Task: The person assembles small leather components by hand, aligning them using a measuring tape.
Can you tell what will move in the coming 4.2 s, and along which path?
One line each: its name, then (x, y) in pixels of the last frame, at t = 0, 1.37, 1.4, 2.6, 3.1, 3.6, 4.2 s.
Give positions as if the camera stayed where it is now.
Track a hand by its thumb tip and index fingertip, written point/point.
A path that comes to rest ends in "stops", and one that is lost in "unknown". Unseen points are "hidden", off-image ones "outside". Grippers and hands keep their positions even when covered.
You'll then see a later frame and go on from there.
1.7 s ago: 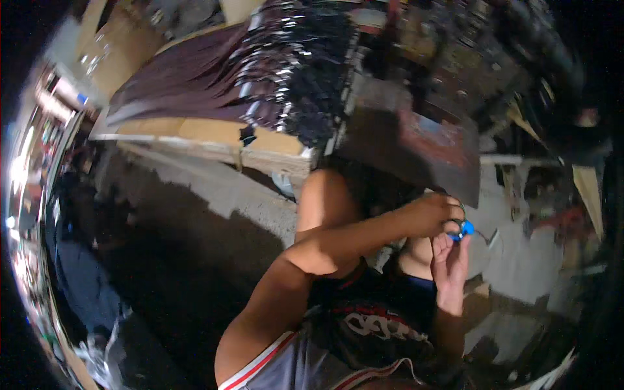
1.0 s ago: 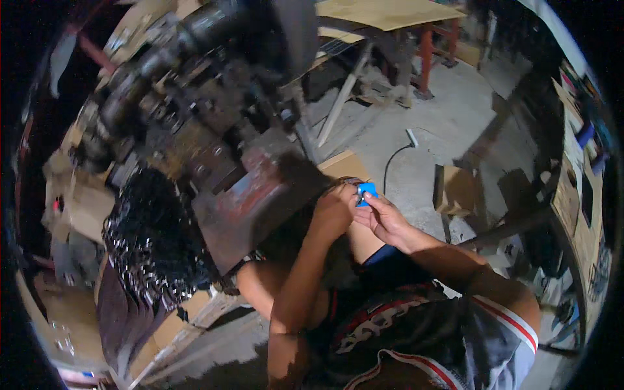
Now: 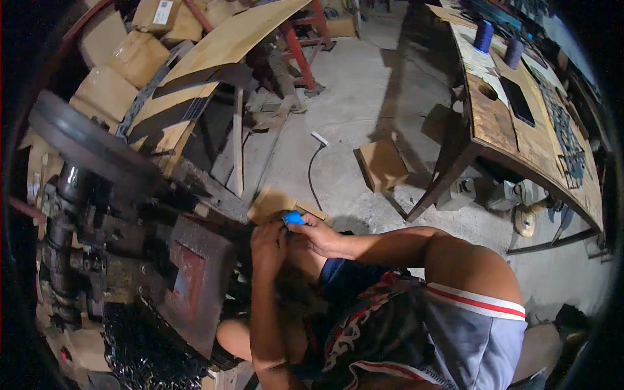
blue cutting die: (293, 218) (271, 248) (271, 247) (269, 257) (287, 204) (310, 216) (266, 222)
black perforated leather scrap: hidden (252, 246) (252, 245) (255, 249) (249, 295) (251, 337) (235, 363)
left hand: (283, 231)/(281, 225) (279, 256)/(264, 250) (279, 254)/(264, 250) (269, 264)/(267, 251) (247, 341)/(248, 327) outside outside
right hand: (289, 227)/(290, 225) (286, 243)/(274, 238) (286, 243)/(274, 237) (285, 241)/(270, 246) (297, 195)/(288, 197) (307, 209)/(308, 214) (278, 223)/(266, 200)

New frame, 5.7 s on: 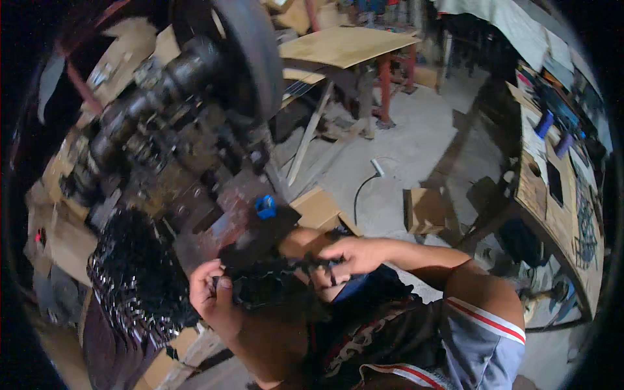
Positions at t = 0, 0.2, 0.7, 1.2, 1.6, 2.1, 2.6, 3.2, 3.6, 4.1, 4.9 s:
black perforated leather scrap: (278, 269) (368, 210) (555, 95) (597, 140) hidden hidden hidden hidden hidden hidden hidden
wide black leather strip: hidden hidden hidden hidden hidden hidden hidden hidden (375, 16) (283, 167) (203, 269)
left hand: (225, 279)/(212, 263) (273, 291)/(267, 272) (270, 289)/(263, 275) (274, 298)/(266, 288) (282, 300)/(280, 292) (287, 307)/(285, 297) (285, 305)/(285, 297) (283, 296)/(284, 288) (295, 282)/(285, 262) (343, 252)/(316, 243) (172, 286)/(155, 271)
right hand: (332, 278)/(315, 272) (370, 186)/(361, 179) unknown

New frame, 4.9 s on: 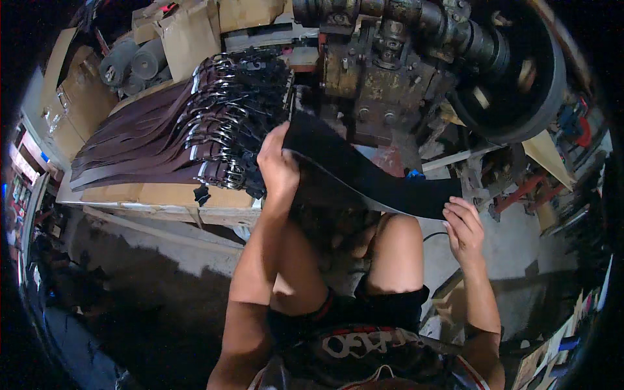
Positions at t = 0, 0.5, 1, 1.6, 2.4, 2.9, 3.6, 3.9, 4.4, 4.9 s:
blue cutting die: (415, 175) (415, 175) (415, 175) (415, 175) (417, 181) (417, 164) (364, 152) (361, 152) stops
wide black leather strip: (369, 177) (393, 173) (419, 160) (377, 156) stops
small dark pick tool: hidden hidden hidden (332, 142) (338, 139) (333, 136) (342, 131) stops
left hand: (283, 150)/(287, 125) (299, 158)/(302, 144) (339, 163)/(338, 149) (350, 173)/(345, 155) (340, 147)/(338, 130) (337, 142)/(332, 128) (345, 138)/(342, 126) stops
right hand: (445, 223)/(446, 213) (455, 206)/(457, 197) (503, 176)/(504, 170) (440, 185)/(443, 179) (411, 190)/(426, 175) (414, 172)/(424, 156) (365, 162)/(372, 146) (367, 163)/(367, 142) (365, 164)/(367, 145) (363, 164)/(365, 148)

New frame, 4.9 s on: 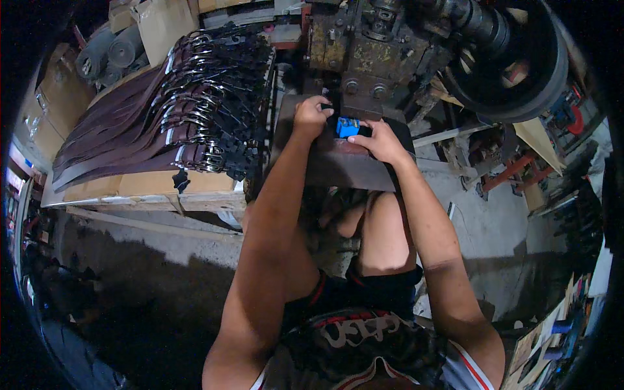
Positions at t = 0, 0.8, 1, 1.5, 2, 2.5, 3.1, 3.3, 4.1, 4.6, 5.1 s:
blue cutting die: (347, 128) (345, 127) (348, 128) (349, 126) (349, 126) (349, 126) (349, 126) (349, 126) (349, 126) (352, 124) (366, 127)
wide black leather strip: (366, 129) (366, 129) (366, 129) (374, 130) (376, 127) (380, 128) (378, 128) (379, 127) (368, 127) stops
right hand: (351, 141)/(353, 124) (353, 141)/(351, 123) (355, 141)/(356, 124) (389, 139)/(394, 125) (389, 140)/(395, 129) (406, 136)/(409, 131) (419, 134)/(423, 130) (420, 133)/(426, 128) (413, 132)/(423, 123) (359, 134)/(357, 115) (374, 133)/(373, 113)

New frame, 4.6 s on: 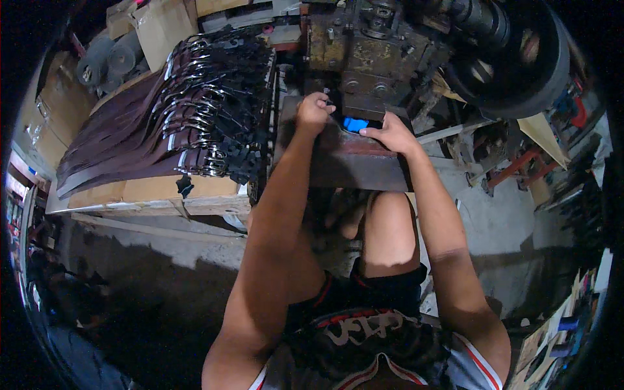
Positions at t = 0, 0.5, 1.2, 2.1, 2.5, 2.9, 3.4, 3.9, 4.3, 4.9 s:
blue cutting die: (355, 124) (369, 127) (369, 128) (360, 127) stops
small dark pick tool: (330, 103) (327, 105) (327, 104) (316, 104) stops
left hand: (333, 110)/(325, 100) (332, 109)/(330, 105) (331, 108)/(329, 105) (319, 105)/(314, 102) stops
right hand: (362, 134)/(359, 115) (377, 132)/(376, 113) (376, 138)/(379, 111) (376, 135)/(370, 112) (373, 138)/(370, 114) (367, 136)/(362, 115) (367, 136)/(362, 114) (367, 137)/(363, 116) (367, 137)/(363, 114) (412, 130)/(419, 114)

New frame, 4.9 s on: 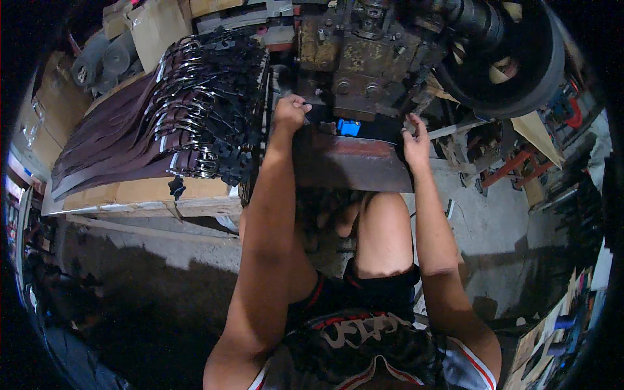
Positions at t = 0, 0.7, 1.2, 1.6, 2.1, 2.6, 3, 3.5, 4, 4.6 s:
blue cutting die: (348, 127) (348, 127) (348, 127) (361, 125) (366, 123) (379, 121) (377, 123) (383, 159) stops
wide black leather strip: (372, 129) (372, 129) (372, 129) (372, 129) (372, 129) (356, 129) (357, 123) (357, 129) stops
small dark pick tool: (306, 104) (305, 105) (301, 104) (307, 105) (299, 104) (335, 124) (331, 124) (327, 123) (322, 122) (317, 123)
left hand: (309, 108)/(301, 104) (310, 108)/(301, 103) (304, 108)/(296, 105) (308, 106)/(310, 106) (302, 106)/(301, 104) (341, 132)/(340, 118) (335, 118)/(333, 108) (324, 131)/(324, 122) (327, 130)/(324, 127) (325, 132)/(321, 130)
right hand: (403, 130)/(410, 114) (408, 130)/(416, 115) (365, 131)/(369, 104) (364, 129)/(361, 109) (367, 131)/(371, 110) (377, 131)/(386, 116) (374, 132)/(382, 117) (384, 170)/(389, 147) (383, 180)/(389, 158) (384, 175)/(390, 153)

